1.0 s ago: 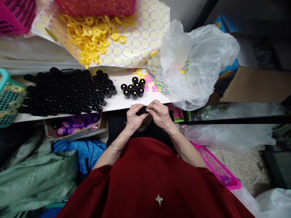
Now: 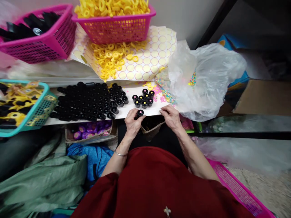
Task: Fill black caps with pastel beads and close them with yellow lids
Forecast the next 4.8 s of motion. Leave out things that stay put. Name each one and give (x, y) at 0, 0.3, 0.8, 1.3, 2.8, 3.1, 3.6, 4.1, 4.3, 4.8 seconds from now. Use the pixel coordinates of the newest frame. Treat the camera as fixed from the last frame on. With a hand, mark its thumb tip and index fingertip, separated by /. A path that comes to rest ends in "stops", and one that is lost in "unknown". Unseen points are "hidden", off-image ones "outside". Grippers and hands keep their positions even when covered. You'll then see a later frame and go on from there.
black cap: (140, 113) (134, 108) stops
black cap: (110, 116) (110, 116) (110, 118) (112, 117) (149, 114) (150, 115) (149, 114) (152, 112) (153, 111) (144, 112)
left hand: (145, 114)/(140, 111) (140, 109)/(135, 107) (118, 116)/(108, 116) (118, 115)/(110, 114) (153, 114)/(153, 111) (153, 114)/(154, 112) (153, 114)/(153, 110) (160, 114)/(163, 113) (151, 112)/(155, 107) (147, 113)/(145, 108)
right hand: (161, 110)/(160, 111) (164, 105)/(161, 105) (163, 104)/(160, 104) (161, 105)/(160, 107) (154, 112)/(152, 115) (154, 112)/(151, 115) (154, 111)/(151, 114) (165, 101)/(159, 108) (172, 96)/(164, 102) (156, 100)/(155, 101)

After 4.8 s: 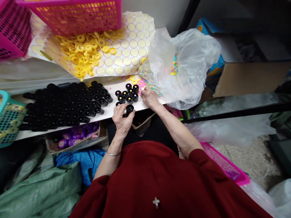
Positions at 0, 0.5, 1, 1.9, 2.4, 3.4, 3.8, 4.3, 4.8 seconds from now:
black cap: (130, 110) (135, 111) (137, 110) (138, 109) (138, 109) (137, 111) (132, 113) (133, 112) (134, 111)
left hand: (133, 110)/(129, 106) (139, 111)/(135, 106) (140, 111)/(137, 106) (141, 110)/(138, 105) (141, 110)/(139, 106) (139, 111)/(140, 106) (135, 114)/(131, 110) (134, 116)/(137, 111) (134, 112)/(133, 107)
right hand: (142, 95)/(141, 97) (146, 97)/(145, 98) (146, 100)/(145, 102) (147, 99)/(146, 100) (145, 101)/(144, 102) (140, 108)/(138, 111) (150, 99)/(148, 99) (136, 101)/(130, 109) (154, 84)/(145, 92)

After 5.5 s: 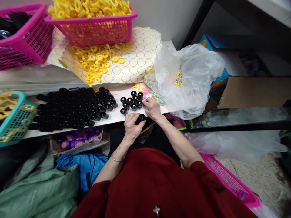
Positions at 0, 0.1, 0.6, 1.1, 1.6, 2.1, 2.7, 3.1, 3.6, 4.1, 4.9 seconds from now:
black cap: (141, 118) (141, 118) (141, 119) (143, 115) (143, 114) (143, 114) (143, 114) (143, 115) (143, 116) (144, 114) (118, 117)
left hand: (143, 118)/(141, 115) (144, 119)/(141, 115) (143, 120)/(141, 116) (146, 117)/(143, 112) (147, 115)/(143, 110) (147, 115)/(143, 110) (147, 116)/(143, 110) (147, 115)/(145, 110) (146, 116)/(145, 112) (147, 115)/(144, 111) (122, 116)/(116, 113)
right hand: (144, 104)/(143, 106) (145, 103)/(143, 105) (151, 101)/(147, 102) (152, 103)/(151, 106) (152, 105)/(151, 105) (147, 102)/(144, 104) (148, 107)/(147, 109) (145, 112)/(145, 115) (146, 113)/(145, 116) (146, 111)/(146, 112) (159, 103)/(155, 103)

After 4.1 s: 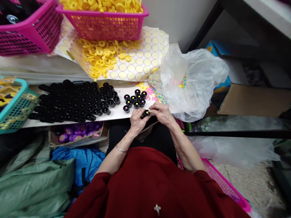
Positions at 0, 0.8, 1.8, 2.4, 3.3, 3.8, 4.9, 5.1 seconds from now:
black cap: (146, 113) (120, 113) (121, 116) (162, 105) (182, 91) (182, 91) (155, 109) (156, 107)
small pink scoop: hidden hidden hidden hidden (188, 88) hidden (183, 85) (183, 85)
left hand: (150, 114)/(147, 110) (125, 113)/(119, 110) (125, 115)/(118, 109) (165, 109)/(161, 103) (182, 95)/(184, 89) (183, 96)/(184, 91) (157, 111)/(157, 107) (157, 110)/(157, 104)
right hand: (149, 110)/(149, 111) (162, 103)/(159, 103) (176, 82)/(174, 81) (179, 85)/(176, 87) (191, 88)/(186, 87) (190, 87)/(184, 90) (147, 88)/(144, 87) (147, 88)/(144, 87)

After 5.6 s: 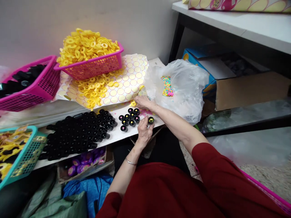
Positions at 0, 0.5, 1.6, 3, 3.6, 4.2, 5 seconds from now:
yellow ring lid: (133, 104) (151, 119) (133, 102) stops
small cardboard box of black parts: (153, 137) (153, 137) (153, 137) (152, 138) (152, 139) (145, 141) (146, 140)
left hand: (153, 123)/(149, 116) (145, 123)/(144, 119) (147, 120)/(145, 119) (148, 158)/(149, 159) (149, 163)/(151, 159) (146, 159)/(148, 153) (142, 154)/(146, 148)
right hand: (137, 104)/(136, 103) (156, 120)/(156, 123) (164, 118)/(163, 116) (157, 152)/(159, 148) (157, 153)/(160, 150) (150, 134)/(147, 131) (118, 87)/(116, 83)

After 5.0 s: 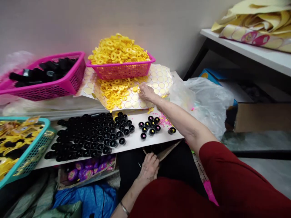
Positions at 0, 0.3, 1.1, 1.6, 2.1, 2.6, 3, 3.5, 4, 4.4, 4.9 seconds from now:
black cap: (172, 131) (172, 131) (172, 131) (172, 131) (173, 130) (174, 133) (171, 132) (176, 144) (177, 151) (183, 162) hidden
yellow ring lid: (135, 89) (155, 113) (185, 148) (174, 129) (176, 129) (176, 131) (174, 130) (185, 143) (185, 150) (188, 163) (184, 168)
small cardboard box of black parts: (160, 151) (168, 151) stops
left hand: (156, 166)/(160, 160) (157, 153)/(157, 147) (183, 142)/(177, 144) (174, 130)/(171, 132) (175, 127)/(175, 134) (177, 126)/(175, 131) (175, 126)/(173, 133) (189, 147)/(183, 139) (190, 156)/(184, 146) (194, 172)/(191, 156) (191, 177)/(188, 170)
right hand: (141, 92)/(140, 87) (157, 115)/(155, 113) (184, 152)/(183, 143) (174, 132)/(173, 130) (174, 131)/(173, 131) (176, 125)/(174, 130) (173, 125)/(172, 128) (190, 143)/(185, 140) (189, 150)/(185, 147) (194, 148)/(185, 155) (183, 170)/(176, 161)

